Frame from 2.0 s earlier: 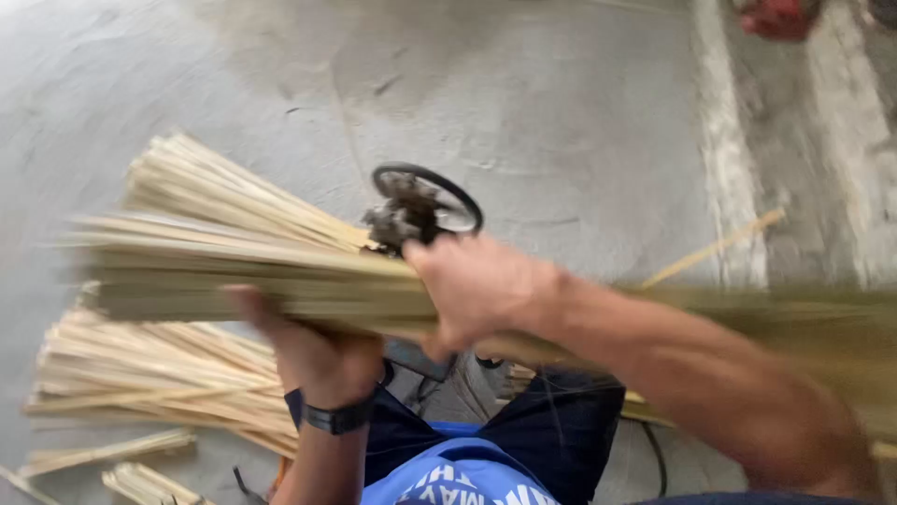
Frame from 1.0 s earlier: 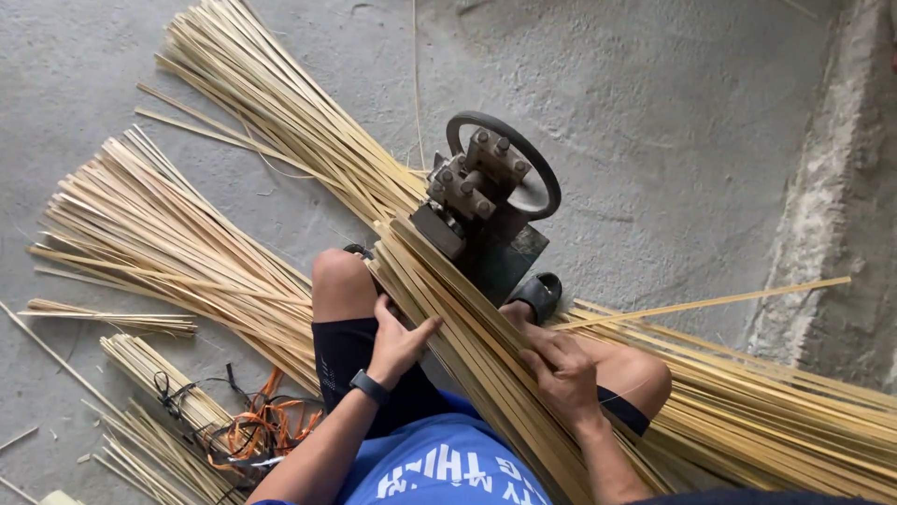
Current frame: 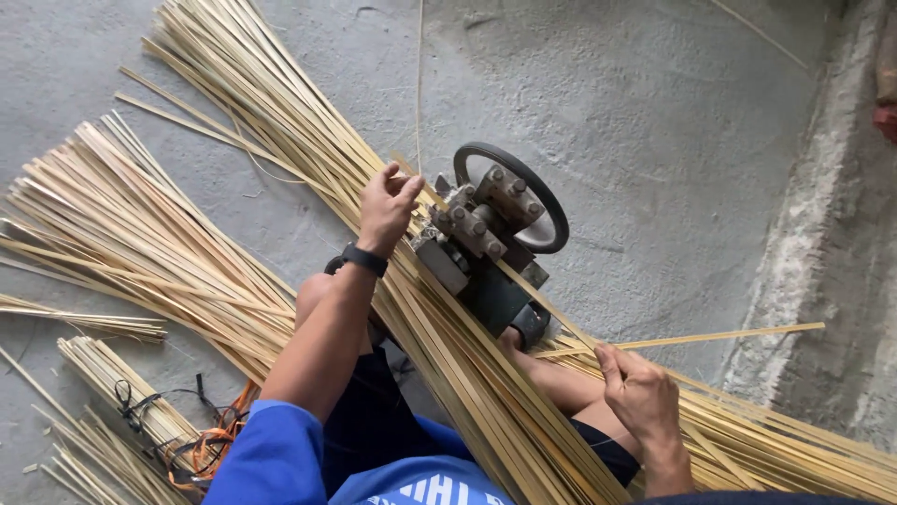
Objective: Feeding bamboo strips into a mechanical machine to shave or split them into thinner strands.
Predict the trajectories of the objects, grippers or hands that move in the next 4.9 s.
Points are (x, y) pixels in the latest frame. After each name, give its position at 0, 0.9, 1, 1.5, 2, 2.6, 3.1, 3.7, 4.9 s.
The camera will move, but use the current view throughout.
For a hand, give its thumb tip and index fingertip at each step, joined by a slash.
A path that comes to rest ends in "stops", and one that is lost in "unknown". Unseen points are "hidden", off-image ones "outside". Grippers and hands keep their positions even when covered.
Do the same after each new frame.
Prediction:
bunch of thin shaved bamboo strands: hidden hidden hidden hidden hidden hidden (363, 118) (393, 117) (371, 110)
single bamboo strip: (540, 299) (393, 142) (379, 127) (354, 70) (396, 77) (390, 79) hidden hidden hidden
single bamboo strip: hidden hidden hidden (616, 367) (526, 281) (356, 111) hidden hidden hidden
single bamboo strip: hidden hidden hidden hidden hidden hidden (604, 382) (584, 337) hidden
left hand: (418, 178)/(400, 165) (419, 154)/(429, 147) (416, 151)/(427, 146) (392, 134)/(401, 142) (415, 152)/(427, 160) (415, 154)/(427, 160) (380, 136)/(402, 144) (432, 153)/(427, 157) (388, 135)/(405, 144)
right hand: (599, 351)/(601, 349) (534, 392)/(536, 385) (545, 401)/(546, 395) (638, 393)/(641, 378) (595, 344)/(597, 330) (516, 394)/(522, 384) (629, 392)/(629, 400) (594, 342)/(603, 350) (632, 372)/(631, 364)

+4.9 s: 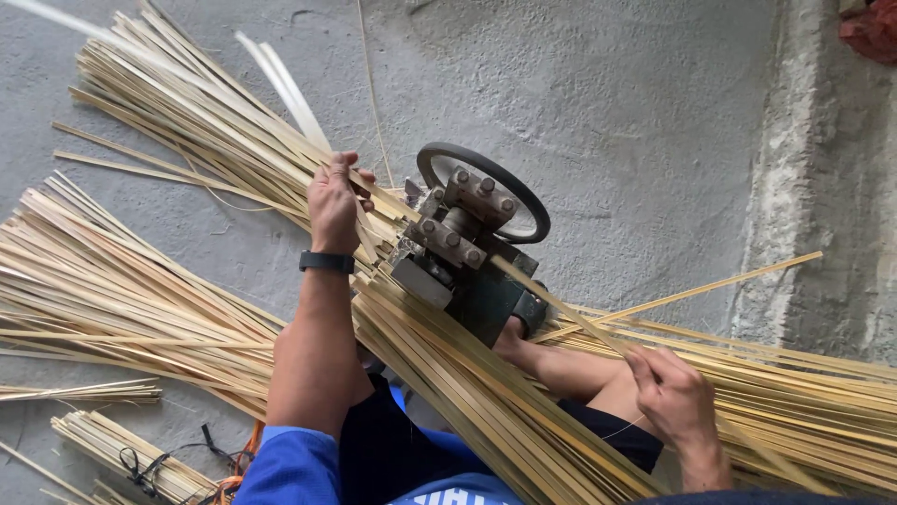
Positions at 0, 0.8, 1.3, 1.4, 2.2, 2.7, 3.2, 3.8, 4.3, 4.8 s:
bunch of thin shaved bamboo strands: (311, 129) (353, 126) (340, 125) (335, 124) (332, 125) (353, 124) (342, 121) (323, 123) (316, 131) (255, 120)
single bamboo strip: (617, 345) (503, 267) hidden hidden hidden hidden hidden hidden hidden hidden
single bamboo strip: hidden hidden (603, 384) (618, 380) (519, 283) (326, 141) (213, 74) hidden hidden hidden
single bamboo strip: hidden hidden hidden hidden hidden hidden (617, 364) (598, 323) (511, 262) hidden
left hand: (336, 153)/(357, 158) (382, 164)/(395, 191) (361, 157)/(375, 160) (357, 151)/(367, 162) (378, 162)/(366, 160) (381, 157)/(382, 172) (366, 152)/(374, 169) (371, 156)/(356, 154) (370, 155)/(377, 158) (305, 148)/(303, 136)
right hand: (630, 354)/(628, 345) (506, 380)/(509, 359) (580, 376)/(580, 364) (614, 376)/(615, 374) (567, 321)/(572, 306) (509, 365)/(514, 359) (607, 361)/(600, 342) (534, 314)/(546, 287) (513, 363)/(517, 355) (620, 367)/(621, 353)

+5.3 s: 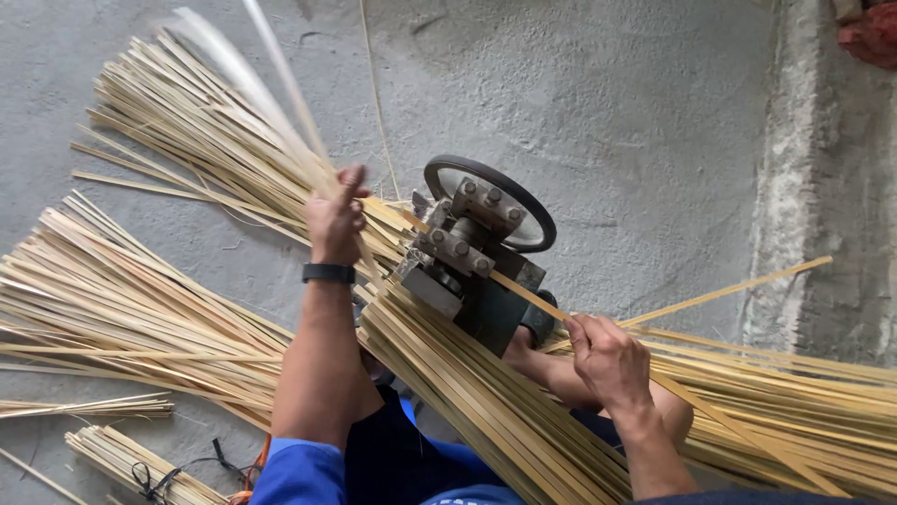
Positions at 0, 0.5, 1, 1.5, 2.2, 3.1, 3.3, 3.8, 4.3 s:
bunch of thin shaved bamboo strands: (306, 151) (344, 141) (328, 141) (308, 146) (336, 144) (308, 138) (309, 138) (330, 143) (329, 142)
single bamboo strip: (582, 327) (411, 216) (248, 120) hidden hidden hidden hidden hidden hidden
single bamboo strip: hidden hidden (607, 374) (584, 327) (502, 283) hidden hidden hidden hidden
left hand: (355, 169)/(355, 176) (372, 166)/(385, 175) (357, 165)/(373, 174) (350, 163)/(355, 179) (371, 169)/(378, 181) (331, 161)/(354, 163) (334, 156)/(353, 164) (357, 157)/(365, 182) (357, 155)/(363, 181)
right hand: (567, 323)/(574, 318) (518, 377)/(524, 364) (601, 377)/(601, 377) (558, 326)/(563, 302) (577, 340)/(590, 340) (523, 406)/(527, 385) (536, 396)/(544, 383) (526, 387)/(542, 379) (533, 390)/(539, 382)

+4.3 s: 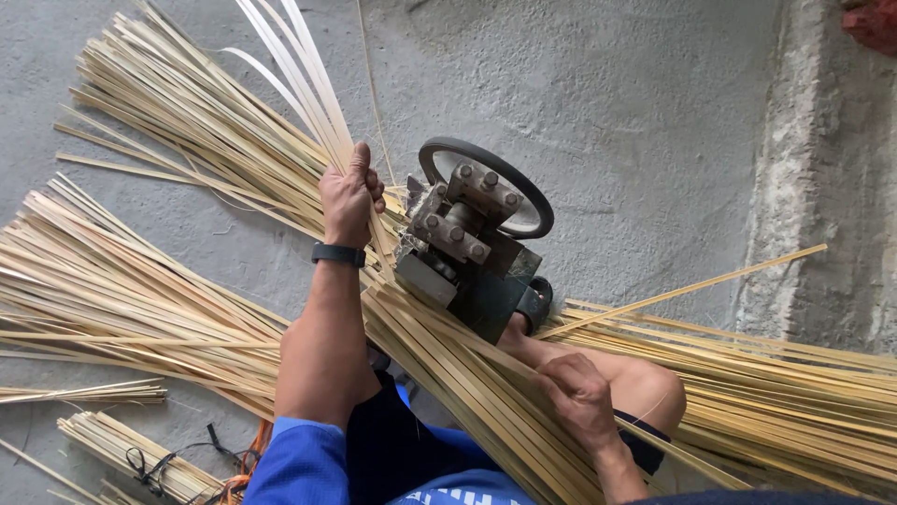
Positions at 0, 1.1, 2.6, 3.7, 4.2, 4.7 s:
bunch of thin shaved bamboo strands: (331, 129) (290, 132) (315, 132) (348, 129) (305, 119) (329, 129)
single bamboo strip: (540, 376) (580, 319) hidden hidden hidden hidden
single bamboo strip: hidden hidden (592, 323) (330, 145) hidden hidden
single bamboo strip: hidden hidden hidden hidden (635, 357) (622, 335)
left hand: (359, 143)/(366, 170) (325, 150)/(346, 162) (348, 151)/(352, 168) (385, 164)/(385, 164) (329, 142)/(350, 151) (371, 158)/(367, 160)
right hand: (536, 383)/(542, 374) (559, 312)/(562, 299) (577, 326)/(574, 315) (520, 383)/(527, 377) (640, 366)/(650, 361) (625, 340)/(637, 332)

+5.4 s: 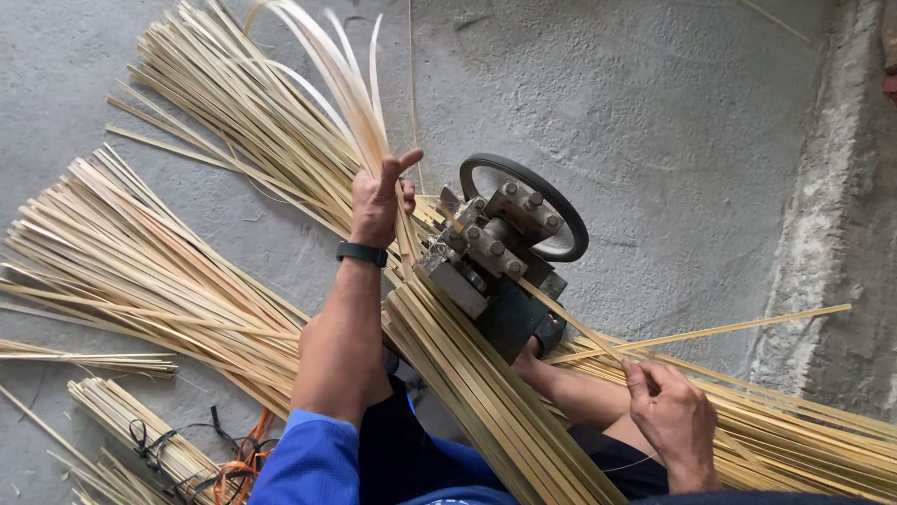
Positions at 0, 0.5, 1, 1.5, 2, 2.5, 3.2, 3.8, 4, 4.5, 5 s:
bunch of thin shaved bamboo strands: (367, 133) (385, 129) (315, 116) (357, 133) (383, 131) (388, 133) (393, 138) (355, 122) (339, 127) (357, 137) (379, 137)
single bamboo strip: (617, 356) (387, 139) hidden hidden hidden hidden hidden hidden hidden hidden hidden
single bamboo strip: hidden hidden hidden hidden (618, 414) (626, 362) (528, 288) hidden hidden hidden hidden
single bamboo strip: hidden hidden hidden hidden hidden hidden hidden (631, 404) (645, 388) (600, 345) (530, 291)
left hand: (385, 164)/(401, 157) (422, 165)/(428, 171) (339, 138)/(351, 143) (413, 166)/(389, 156) (413, 163)/(410, 170) (433, 176)/(417, 169) (422, 170)/(427, 174) (384, 149)/(392, 160) (370, 143)/(380, 156) (394, 163)/(395, 169) (413, 168)/(413, 168)
right hand: (628, 363)/(636, 366) (535, 400)/(530, 372) (543, 412)/(546, 402) (578, 416)/(580, 394) (616, 426)/(615, 408) (614, 372)/(625, 349) (619, 374)/(633, 366) (636, 407)/(634, 396) (651, 393)/(654, 388) (600, 353)/(603, 342) (613, 356)/(616, 348)

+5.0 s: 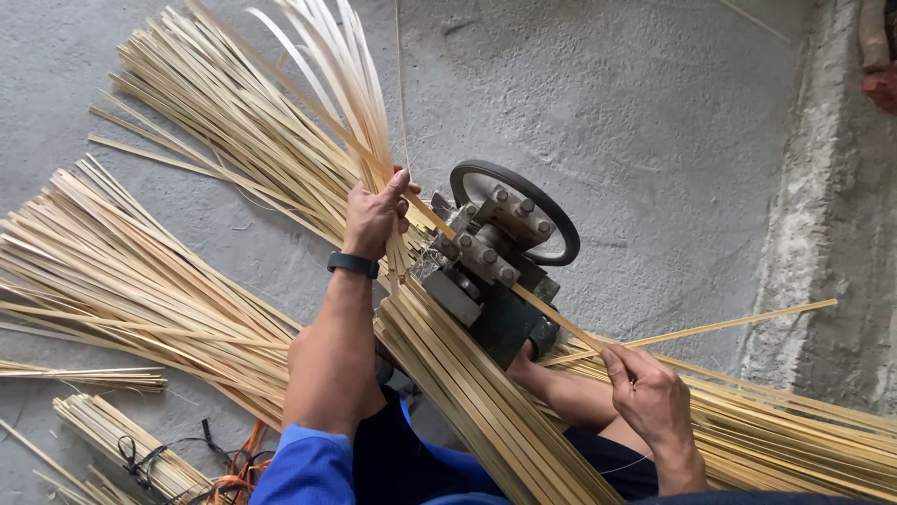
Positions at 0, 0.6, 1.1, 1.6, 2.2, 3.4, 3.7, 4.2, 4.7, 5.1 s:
bunch of thin shaved bamboo strands: (367, 140) (335, 130) outside (156, 316) hidden hidden hidden hidden hidden hidden
single bamboo strip: hidden hidden hidden hidden (570, 398) (454, 231) (361, 146) (318, 128) (345, 98) (359, 111)
single bamboo strip: hidden hidden hidden hidden hidden hidden hidden (631, 395) (650, 375) (593, 338)
left hand: (402, 171)/(402, 171) (368, 155)/(381, 172) (2, 220)/(45, 217) (214, 356)/(228, 361) (272, 234)/(246, 224) (410, 180)/(421, 176) (411, 179)/(419, 171) (367, 167)/(369, 152) (397, 173)/(403, 182) (412, 177)/(413, 182)
right hand: (605, 354)/(608, 346) (526, 414)/(532, 396) (527, 399)/(532, 383) (545, 410)/(550, 398) (607, 415)/(604, 400) (617, 363)/(623, 365) (535, 406)/(543, 388) (643, 395)/(646, 396) (667, 380)/(673, 381) (613, 348)/(617, 348)

